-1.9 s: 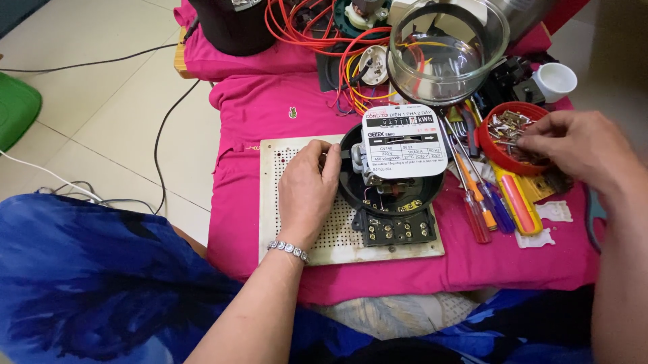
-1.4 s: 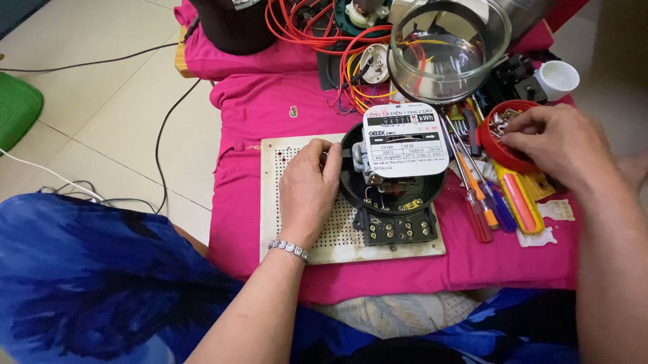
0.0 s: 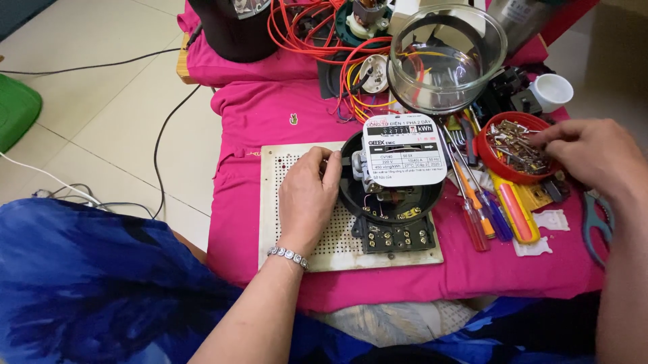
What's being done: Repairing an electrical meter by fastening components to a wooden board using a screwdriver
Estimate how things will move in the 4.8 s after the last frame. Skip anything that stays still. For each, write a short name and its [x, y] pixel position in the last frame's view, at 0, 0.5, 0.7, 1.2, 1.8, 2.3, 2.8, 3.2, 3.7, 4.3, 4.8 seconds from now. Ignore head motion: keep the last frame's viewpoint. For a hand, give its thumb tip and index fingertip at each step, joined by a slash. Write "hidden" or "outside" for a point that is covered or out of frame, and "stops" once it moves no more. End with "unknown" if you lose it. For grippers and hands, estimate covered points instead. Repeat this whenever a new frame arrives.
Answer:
right hand: [554, 151]/[541, 146] [580, 148]/[553, 143] [591, 159]/[559, 154] [559, 160]/[557, 155] [538, 169]/[548, 159] [538, 165]/[547, 165] [543, 165]/[546, 162] [551, 153]/[548, 157] [534, 133]/[534, 133] [553, 122]/[531, 107] [545, 122]/[530, 116]

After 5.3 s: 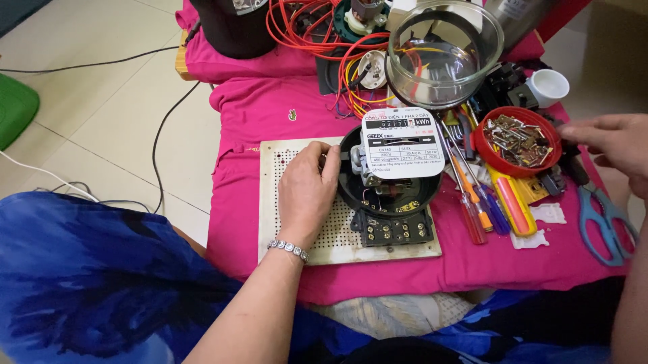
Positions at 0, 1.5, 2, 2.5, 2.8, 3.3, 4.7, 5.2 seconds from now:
small metal nut: hidden [484, 100] [452, 74] [341, 115] [333, 123] [296, 128] hidden [275, 154]
left hand: [335, 151]/[329, 158] [338, 152]/[332, 160] [340, 154]/[333, 146] [344, 137]/[340, 115] [341, 133]/[332, 119] [299, 135]/[296, 124] [281, 148]/[281, 141] [287, 153]/[286, 145]
right hand: [567, 131]/[569, 134] [495, 106]/[493, 102] [459, 84]/[456, 78] [354, 113]/[343, 104] [342, 125]/[337, 114] [420, 80]/[417, 77] [431, 97]/[415, 128] [433, 98]/[416, 127]

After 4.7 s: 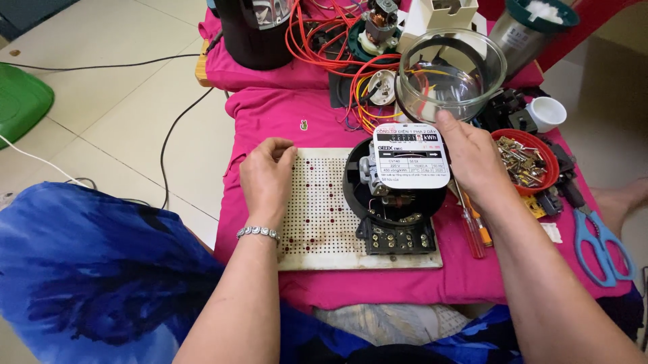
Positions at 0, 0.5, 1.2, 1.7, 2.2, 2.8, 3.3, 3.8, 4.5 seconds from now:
left hand: [292, 152]/[293, 145] [298, 157]/[298, 150] [303, 155]/[299, 151] [304, 156]/[304, 150] [303, 156]/[304, 152] [308, 156]/[303, 149] [304, 159]/[305, 149] [303, 155]/[300, 144] [302, 157]/[300, 139]

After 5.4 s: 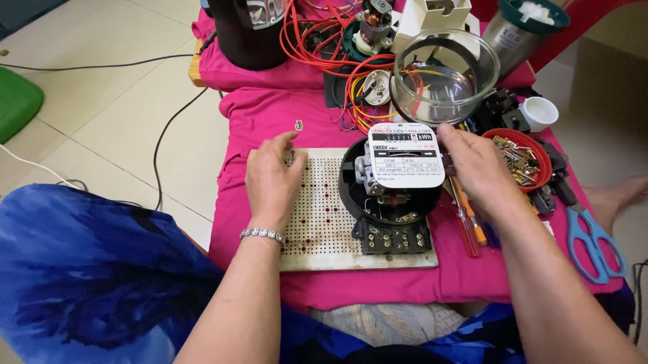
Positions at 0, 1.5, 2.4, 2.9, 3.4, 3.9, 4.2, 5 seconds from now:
electric meter with white faceplate: [396, 186] [400, 186] [394, 191] [405, 192] [418, 199] [397, 218] [401, 214] [349, 172]
perforated cream board: [341, 210] [341, 210] [341, 210] [341, 210] [341, 210] [307, 218] [308, 209] [209, 107]
long red-handled screwdriver: [463, 212] [463, 212] [451, 217] [443, 227] [462, 243] [445, 249] [450, 247] [402, 165]
left hand: [301, 154]/[297, 136] [354, 184]/[343, 160] [335, 187]/[338, 157] [349, 192]/[354, 172] [314, 150]/[302, 150] [290, 178]/[251, 188] [285, 159]/[290, 169] [152, 91]/[145, 94]
right hand: [444, 127]/[433, 141] [445, 191]/[443, 209] [423, 197]/[427, 200] [427, 199]/[431, 201] [433, 209]/[431, 201] [428, 223]/[408, 223] [433, 219]/[413, 215] [385, 176]/[380, 172]

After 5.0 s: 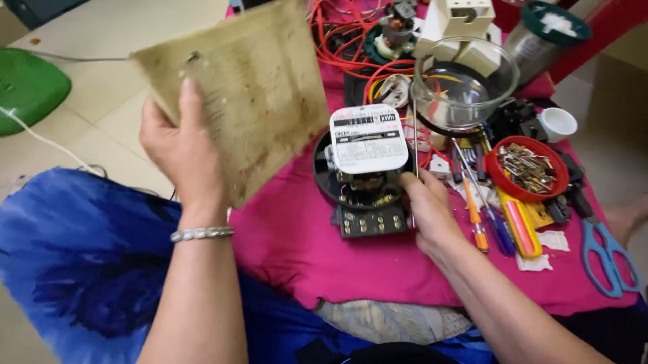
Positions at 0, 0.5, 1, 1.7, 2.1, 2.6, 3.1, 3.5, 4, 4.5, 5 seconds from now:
electric meter with white faceplate: [367, 168] [353, 162] [345, 155] stops
perforated cream board: [245, 99] [249, 97] [242, 93] [254, 73] [252, 73] [250, 73] [255, 72] stops
long red-handled screwdriver: [416, 167] [401, 163] [414, 162] [382, 150] [374, 154] [369, 154] [370, 150] [370, 148] [371, 148] [370, 152] [374, 148]
left hand: [193, 83]/[187, 86] [243, 87]/[226, 95] [226, 103]/[209, 101] [245, 114]/[238, 112] [244, 118]/[238, 116] [248, 120]/[242, 117] stops
right hand: [399, 178]/[395, 174] [387, 170]/[387, 170] [406, 176]/[409, 163] [405, 174]/[392, 152] [398, 175]/[387, 155] [392, 174]/[379, 155] [397, 173]/[387, 150] [398, 170]/[387, 146] [400, 171]/[389, 147] [396, 175]/[387, 153] [405, 165]/[397, 153]

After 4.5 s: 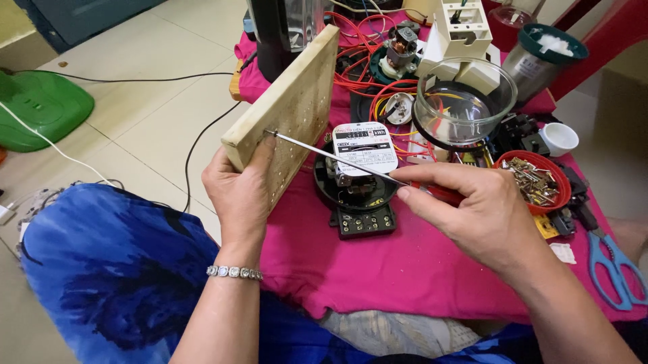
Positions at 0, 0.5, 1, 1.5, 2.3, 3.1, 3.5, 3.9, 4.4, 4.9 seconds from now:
right hand: [410, 199]/[401, 177] [418, 188]/[410, 176] [427, 176]/[424, 180] [430, 168]/[421, 198] [431, 169]/[421, 193] [426, 180]/[419, 186] [427, 178]/[415, 180] [419, 187]/[414, 175] [424, 185]/[415, 180] [427, 178]/[414, 181]

